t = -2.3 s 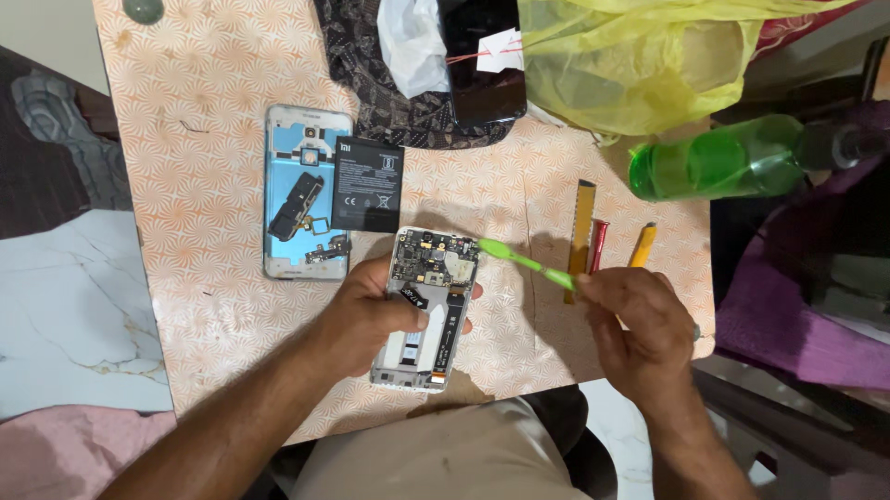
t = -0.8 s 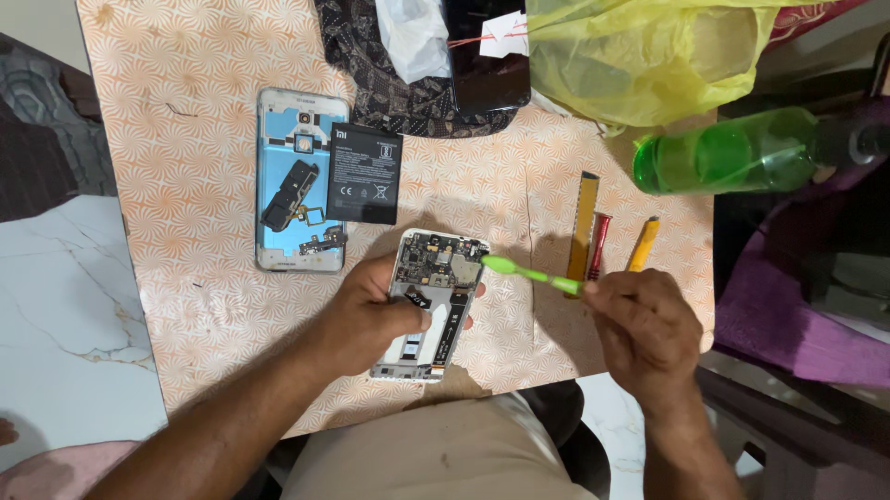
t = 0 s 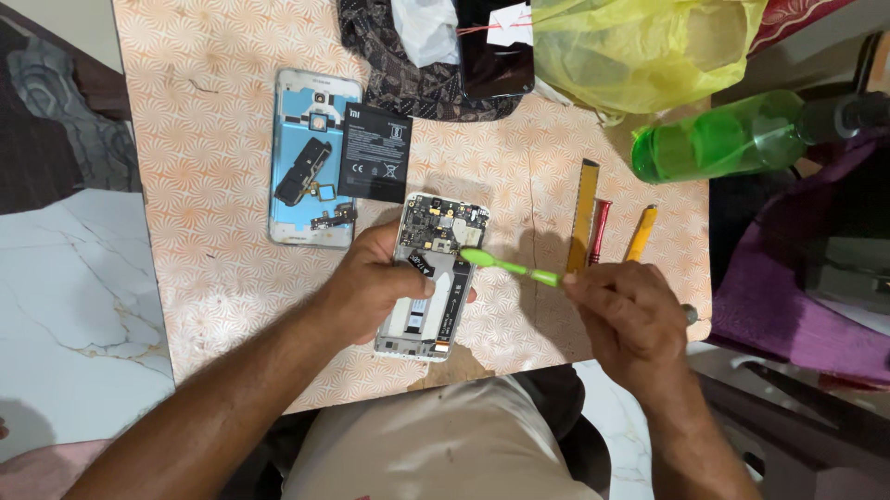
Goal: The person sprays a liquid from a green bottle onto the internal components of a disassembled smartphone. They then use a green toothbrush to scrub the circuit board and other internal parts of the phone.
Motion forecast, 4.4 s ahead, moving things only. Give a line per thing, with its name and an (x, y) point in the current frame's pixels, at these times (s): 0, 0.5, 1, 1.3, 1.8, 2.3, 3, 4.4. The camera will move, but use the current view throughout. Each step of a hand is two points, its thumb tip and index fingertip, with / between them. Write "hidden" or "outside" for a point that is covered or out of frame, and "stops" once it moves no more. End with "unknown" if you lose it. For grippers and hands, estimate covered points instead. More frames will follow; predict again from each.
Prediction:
green toothbrush: (530, 272) (503, 275) (492, 259) (506, 253) (499, 259) (497, 268) (511, 259) (503, 257)
left hand: (427, 291)/(459, 250) (434, 293)/(457, 257) (432, 297)/(464, 263) (434, 301)/(465, 274) (437, 302)/(463, 281) (437, 301)/(463, 279) (432, 303)/(467, 269) (434, 299)/(462, 258)
right hand: (573, 289)/(572, 277) (556, 289)/(549, 279) (543, 286)/(535, 276) (546, 285)/(538, 279) (545, 290)/(534, 279) (545, 300)/(535, 288) (550, 293)/(544, 283) (554, 287)/(548, 275)

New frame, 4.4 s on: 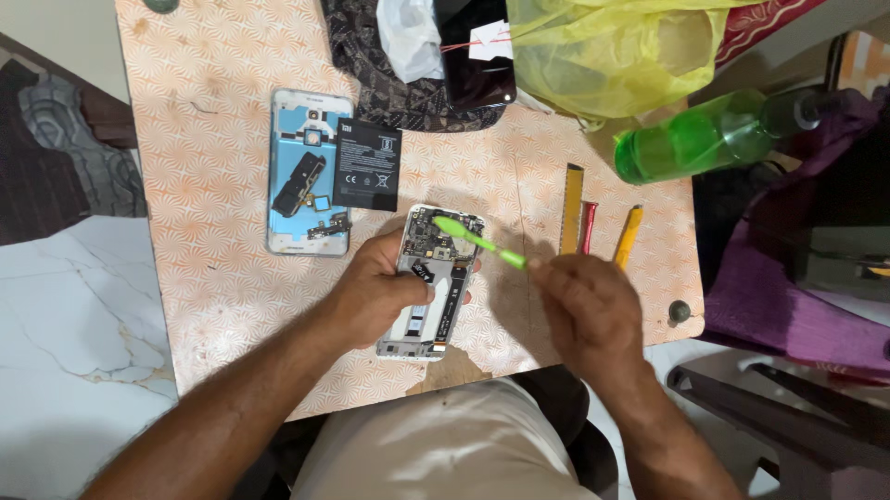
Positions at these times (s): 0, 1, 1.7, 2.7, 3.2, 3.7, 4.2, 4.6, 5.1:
green toothbrush: (498, 250) (520, 260) (528, 263) (479, 272) (482, 262) (488, 246) (496, 257) (480, 255) (504, 250)
left hand: (434, 294)/(459, 253) (423, 294)/(454, 248) (416, 293)/(445, 243) (433, 298)/(453, 277) (433, 301)/(466, 275) stops
right hand: (548, 277)/(542, 264) (565, 282)/(561, 269) (565, 292)/(563, 279) (535, 280)/(524, 270) (538, 272)/(529, 263) (541, 265)/(533, 255) (545, 277)/(537, 266) (532, 277)/(521, 262) (543, 277)/(533, 265)

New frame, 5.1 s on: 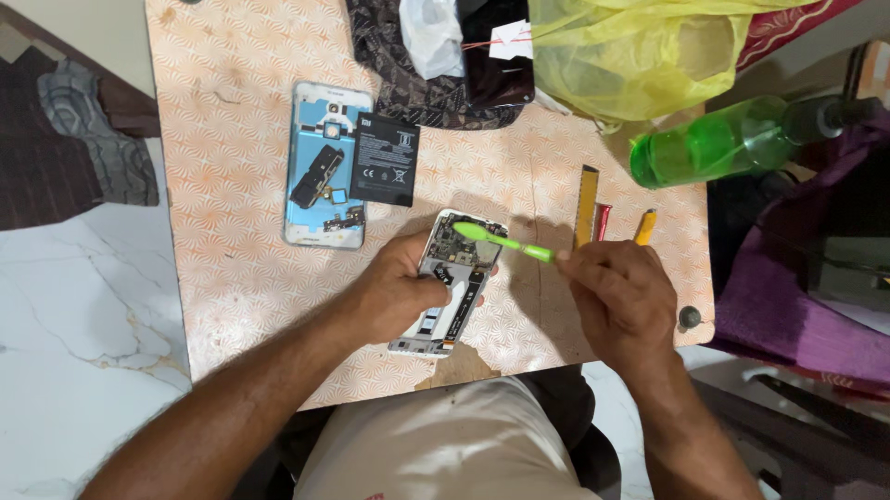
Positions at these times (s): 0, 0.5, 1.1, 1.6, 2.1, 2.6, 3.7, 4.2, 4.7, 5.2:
opened smartphone with exposed circuit board: (448, 283) (451, 284) (450, 283) (448, 286) (446, 285) (446, 285) (463, 309) (463, 309) (465, 310) (460, 303)
green toothbrush: (523, 247) (504, 265) (505, 270) (511, 244) (514, 238) (539, 237) (520, 240) (501, 257) (515, 247) (515, 198)
left hand: (448, 297)/(479, 270) (447, 298)/(471, 279) (447, 296)/(469, 276) (446, 299)/(476, 277) (445, 299)/(475, 265) (442, 299)/(483, 261) (453, 322)/(463, 318) (449, 320)/(469, 316) (449, 326)/(465, 322) (448, 321)/(494, 298)
right hand: (562, 276)/(553, 263) (555, 288)/(547, 275) (555, 294)/(545, 277) (551, 274)/(543, 263) (565, 264)/(559, 250) (582, 262)/(586, 244) (494, 280)/(492, 279) (497, 274)/(497, 274) (501, 275)/(490, 276) (544, 235)/(528, 216)

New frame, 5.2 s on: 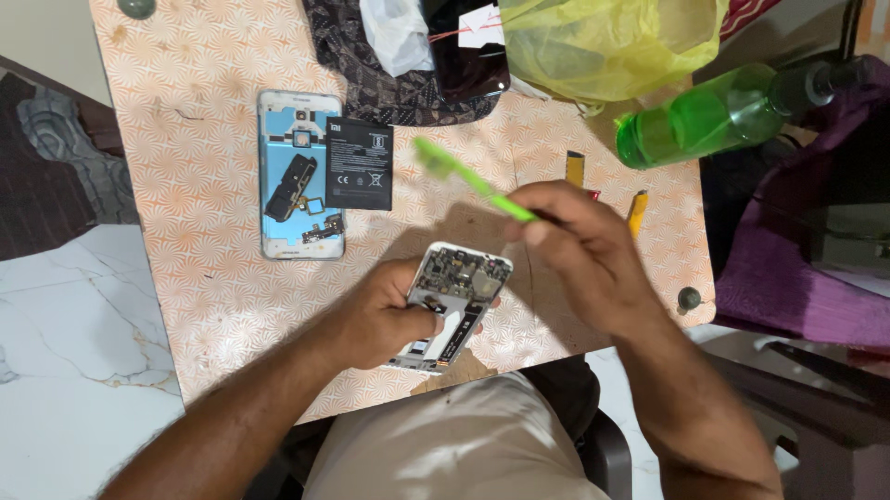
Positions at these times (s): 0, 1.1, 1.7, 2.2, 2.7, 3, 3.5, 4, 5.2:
opened smartphone with exposed circuit board: (449, 307) (433, 298) (434, 298) (428, 293) (431, 289) (431, 286) (431, 286) (433, 292) (440, 292)
green toothbrush: (495, 197) (514, 254) (526, 255) (531, 278) (525, 269) (527, 272) (507, 269) (483, 261) (470, 270)
left hand: (438, 327)/(484, 300) (433, 313)/(467, 275) (429, 315)/(466, 272) (429, 302)/(448, 265) (431, 301)/(458, 263) (429, 298)/(448, 260) (433, 298)/(454, 263) (437, 303)/(466, 267) (439, 304)/(462, 277)
right hand: (528, 233)/(510, 215) (558, 278)/(553, 253) (571, 278)/(563, 255) (576, 295)/(568, 273) (570, 289)/(556, 267) (575, 294)/(560, 272) (563, 285)/(541, 263) (546, 272)/(520, 253) (546, 271)/(515, 255)

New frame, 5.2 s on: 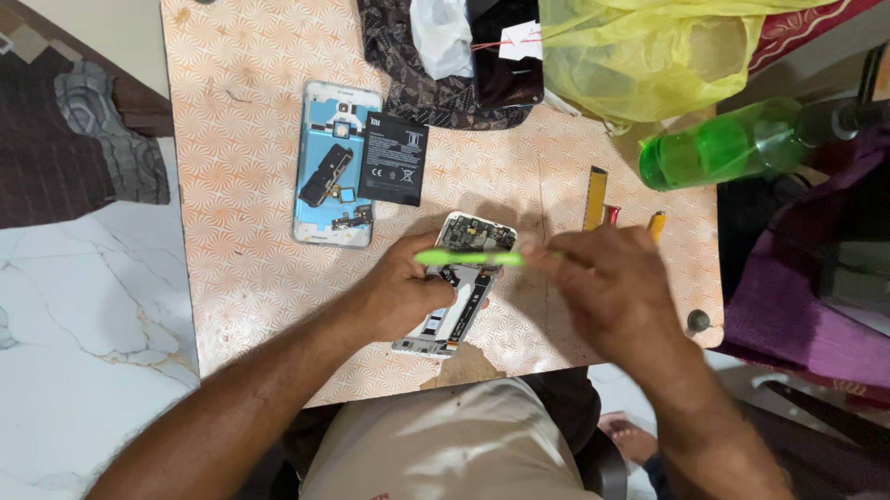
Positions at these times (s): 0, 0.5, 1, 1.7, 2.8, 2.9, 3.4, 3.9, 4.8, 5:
green toothbrush: (489, 258) (504, 245) (504, 254) (507, 229) (528, 229) (544, 225) (546, 242) (521, 249) (564, 245) (562, 245)
right hand: (562, 266)/(534, 245) (566, 255)/(545, 239) (561, 265)/(543, 247) (555, 248)/(535, 227) (577, 250)/(564, 223) (587, 249)/(578, 222) (583, 266)/(572, 243) (566, 269)/(554, 247) (596, 268)/(591, 251) (594, 265)/(592, 244)

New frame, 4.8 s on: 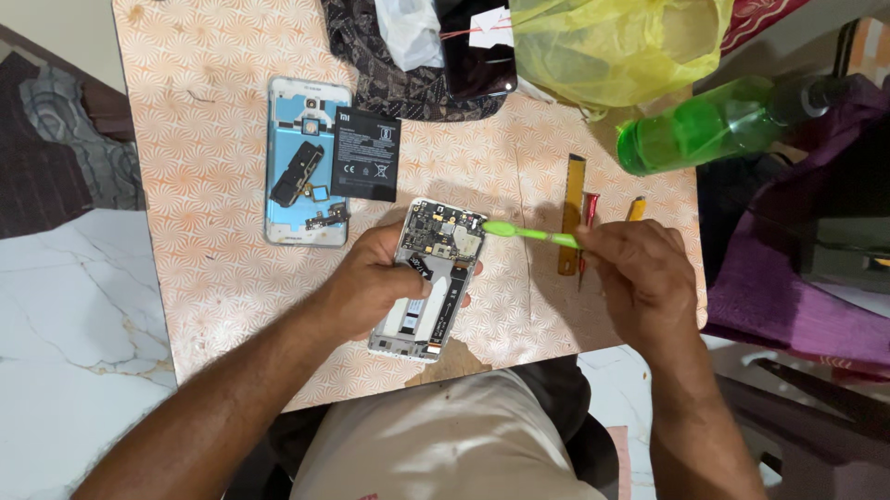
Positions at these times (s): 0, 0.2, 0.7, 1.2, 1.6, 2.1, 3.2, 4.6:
green toothbrush: (549, 237) (547, 237) (548, 245) (528, 254) (520, 270) (524, 273) (528, 270) (494, 288)
left hand: (427, 292)/(460, 251) (425, 294)/(458, 252) (420, 293)/(454, 257) (424, 295)/(460, 260) (451, 287)/(459, 264) (449, 276)/(450, 242) (442, 270)/(453, 254) (436, 267)/(433, 269)
right hand: (583, 259)/(576, 243) (581, 256)/(577, 235) (584, 265)/(573, 246) (575, 269)/(562, 248) (573, 288)/(553, 264) (568, 294)/(553, 270) (560, 302)/(563, 275) (534, 320)/(529, 296)

